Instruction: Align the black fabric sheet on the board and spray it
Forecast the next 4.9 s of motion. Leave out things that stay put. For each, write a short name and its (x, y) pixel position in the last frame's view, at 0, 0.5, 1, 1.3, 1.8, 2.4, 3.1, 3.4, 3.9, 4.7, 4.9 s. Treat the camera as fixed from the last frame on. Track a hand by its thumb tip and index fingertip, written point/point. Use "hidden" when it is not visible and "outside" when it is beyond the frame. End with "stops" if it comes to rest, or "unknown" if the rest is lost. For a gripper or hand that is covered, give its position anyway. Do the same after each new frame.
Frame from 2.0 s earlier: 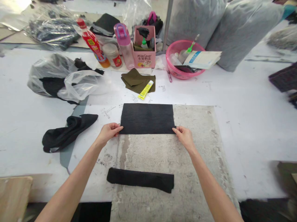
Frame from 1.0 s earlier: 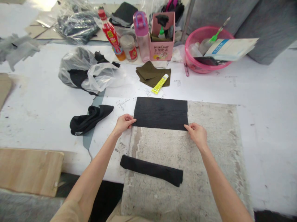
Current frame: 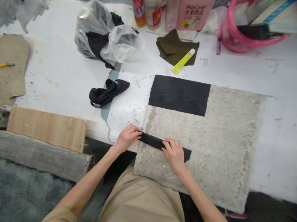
black fabric strip: (160, 144) (159, 143) (172, 120) (175, 109) stops
left hand: (141, 136)/(142, 134) (142, 134)/(141, 136) (149, 111)/(145, 114) (152, 101)/(149, 104) (153, 101)/(148, 104) (153, 100)/(149, 103) (152, 100)/(148, 102) (146, 101)/(144, 102) (143, 140)/(145, 135) stops
right hand: (164, 147)/(162, 143) (157, 144)/(156, 141) (193, 125)/(195, 128) (201, 114)/(202, 120) (204, 110)/(204, 118) (204, 109)/(205, 118) (205, 110)/(207, 114) (209, 120)/(209, 118) (158, 146)/(158, 140) (161, 149)/(157, 142) (161, 149)/(157, 142)

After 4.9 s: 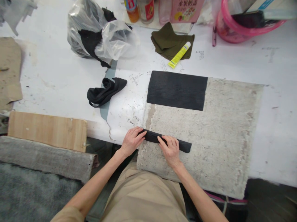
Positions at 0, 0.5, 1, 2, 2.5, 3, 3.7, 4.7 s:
black fabric strip: (161, 139) (161, 139) (160, 138) (161, 138) (163, 138) (169, 117) (174, 104) (175, 105)
left hand: (143, 138)/(146, 133) (147, 140)/(148, 133) (147, 136)/(146, 132) (146, 133)/(145, 132) (160, 141)/(161, 132) (147, 113)/(143, 115) (151, 100)/(146, 104) (150, 98)/(146, 102)
right hand: (162, 143)/(158, 137) (161, 142)/(162, 138) (162, 139)/(162, 138) (166, 140)/(167, 137) (170, 139)/(171, 141) (193, 121)/(196, 124) (203, 105)/(202, 113) (201, 107)/(202, 113)

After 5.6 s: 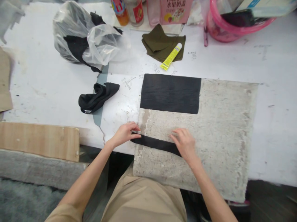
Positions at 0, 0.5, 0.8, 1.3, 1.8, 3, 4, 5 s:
black fabric strip: (158, 144) (157, 144) (156, 143) (164, 121) (168, 109) stops
left hand: (141, 135)/(139, 132) (137, 141)/(139, 136) (137, 140)/(136, 141) (140, 116)/(138, 118) (143, 104)/(139, 108) (142, 103)/(139, 107) (139, 105)/(137, 106) (135, 142)/(134, 143)
right hand: (172, 136)/(173, 133) (160, 146)/(160, 142) (161, 147)/(163, 147) (190, 125)/(192, 129) (197, 110)/(199, 118) (197, 108)/(198, 116) (198, 114)/(200, 113) (162, 149)/(160, 143)

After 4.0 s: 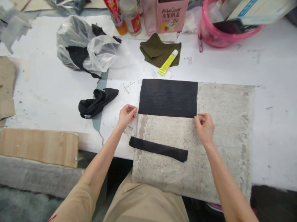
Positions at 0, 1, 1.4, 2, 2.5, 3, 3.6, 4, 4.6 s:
black fabric strip: (159, 149) (154, 148) (153, 148) (161, 145) (165, 116) (167, 114) stops
left hand: (137, 109)/(135, 110) (134, 146)/(133, 147) (133, 147)/(133, 147) (151, 145)/(147, 145) (142, 113)/(135, 119) (143, 111)/(138, 115) (142, 111)/(139, 114) (142, 111)/(138, 114) (142, 110)/(138, 112)
right hand: (196, 117)/(198, 116) (161, 153)/(159, 147) (163, 153)/(164, 153) (174, 144)/(176, 147) (196, 117)/(197, 123) (195, 114)/(196, 121) (196, 113)/(196, 120) (195, 113)/(196, 120) (196, 112)/(199, 116)

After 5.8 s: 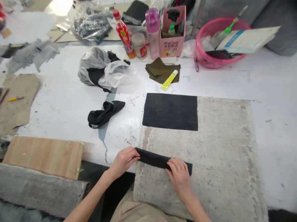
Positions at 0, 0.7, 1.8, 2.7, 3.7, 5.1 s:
black fabric strip: (160, 161) (159, 159) (170, 126) (171, 126) (170, 126) hidden
left hand: (139, 157)/(139, 158) (149, 165)/(150, 167) (147, 122)/(143, 125) (146, 121)/(142, 124) (146, 121)/(143, 123) (79, 115)/(89, 116)
right hand: (170, 168)/(166, 164) (159, 172)/(161, 153) (196, 127)/(199, 135) (195, 126)/(198, 134) (197, 125)/(200, 131) unknown

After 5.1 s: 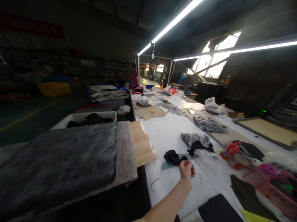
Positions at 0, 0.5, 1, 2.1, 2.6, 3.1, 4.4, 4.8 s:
left hand: (194, 163)/(190, 164) (199, 180)/(194, 179) (190, 176)/(189, 178) outside/(175, 221) outside outside (202, 216)/(194, 210) (202, 213)/(194, 209)

